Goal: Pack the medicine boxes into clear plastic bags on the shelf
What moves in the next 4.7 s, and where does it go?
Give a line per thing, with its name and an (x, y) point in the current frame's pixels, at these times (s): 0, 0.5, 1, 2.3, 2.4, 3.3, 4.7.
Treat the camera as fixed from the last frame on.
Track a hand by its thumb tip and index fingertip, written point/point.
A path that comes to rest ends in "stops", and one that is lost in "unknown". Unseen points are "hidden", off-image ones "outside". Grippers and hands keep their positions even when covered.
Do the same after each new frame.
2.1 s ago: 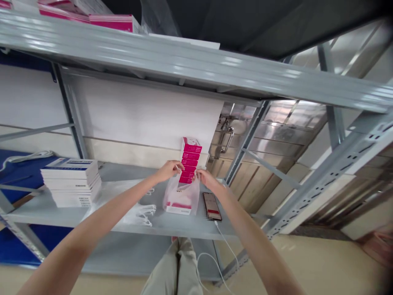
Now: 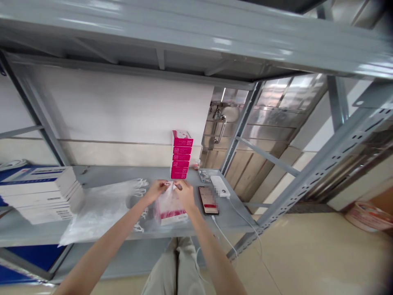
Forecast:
pink and white medicine box: (173, 215) (173, 215) (173, 215) (125, 174) (124, 174) (121, 174) (121, 174)
clear plastic bag with yellow logo: (171, 206) (173, 206) (172, 207) (125, 173) (125, 172) (121, 172) (121, 172)
clear plastic bag: hidden hidden hidden hidden hidden (109, 213) (179, 209)
left hand: (170, 185)/(169, 190) (152, 193)/(154, 196) (162, 202)/(164, 191) unknown
right hand: (177, 186)/(173, 187) (191, 193)/(192, 201) (185, 204)/(184, 192) (133, 170)/(131, 164) (135, 176)/(132, 170) (132, 199)/(129, 201) (178, 191)/(178, 192)

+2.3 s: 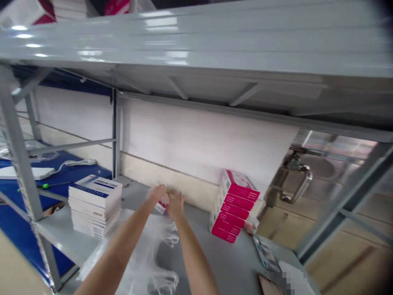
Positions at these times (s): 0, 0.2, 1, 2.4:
clear plastic bag: hidden hidden (134, 250) outside
right hand: (170, 201)/(170, 192) (169, 207)/(168, 198) (162, 243)/(157, 243) (235, 280)/(231, 275)

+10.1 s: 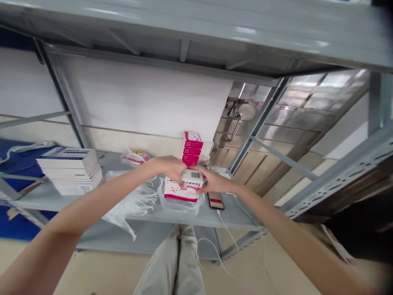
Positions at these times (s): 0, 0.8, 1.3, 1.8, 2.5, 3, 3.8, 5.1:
pink and white medicine box: (184, 184) (183, 197) (181, 194) (179, 187) (176, 192) stops
clear plastic bag: (180, 202) (180, 202) (180, 202) (180, 202) (178, 183) (177, 188) (177, 194) (177, 197)
left hand: (182, 188)/(183, 177) (176, 202)/(178, 192) (176, 198)/(179, 189) (174, 194)/(181, 186) (159, 173)/(163, 177) (159, 165)/(166, 168) (179, 179)/(178, 179) unknown
right hand: (195, 194)/(187, 168) (190, 204)/(189, 192) (189, 199)/(187, 189) (188, 193)/(185, 186) (206, 175)/(199, 177) (196, 174)/(192, 172) (183, 176)/(178, 183) (187, 189)/(182, 191)

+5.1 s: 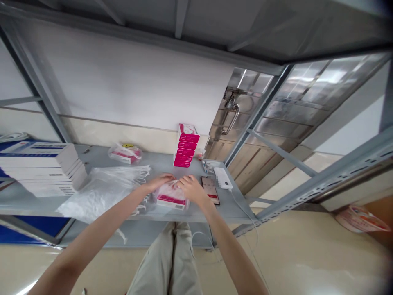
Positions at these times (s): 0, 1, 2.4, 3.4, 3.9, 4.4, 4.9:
pink and white medicine box: (172, 197) (172, 197) (152, 184) (124, 146) (125, 147) (131, 144) (153, 156)
clear plastic bag: (172, 193) (171, 195) (161, 185) (124, 146) (126, 146) (132, 144) (154, 155)
right hand: (182, 187)/(177, 188) (187, 191)/(181, 191) (173, 193)/(167, 175) (129, 158)/(137, 144) (130, 160)/(140, 143) (136, 151)/(141, 140) (158, 162)/(163, 151)

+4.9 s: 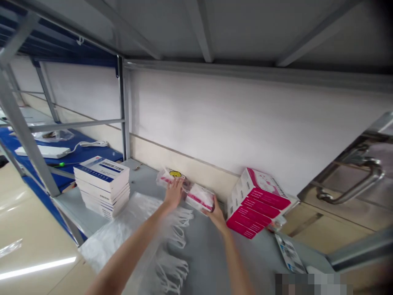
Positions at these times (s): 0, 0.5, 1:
pink and white medicine box: (171, 181) (154, 174) (149, 174)
clear plastic bag with yellow logo: (171, 178) (154, 170) (150, 171)
pink and white medicine box: (200, 199) (173, 181) (171, 182)
clear plastic bag: (201, 197) (174, 179) (171, 181)
left hand: (181, 189)/(184, 184) (159, 181)/(161, 175) (165, 247)/(167, 236)
right hand: (204, 209)/(212, 194) (174, 191)/(183, 177) (169, 230)/(164, 206)

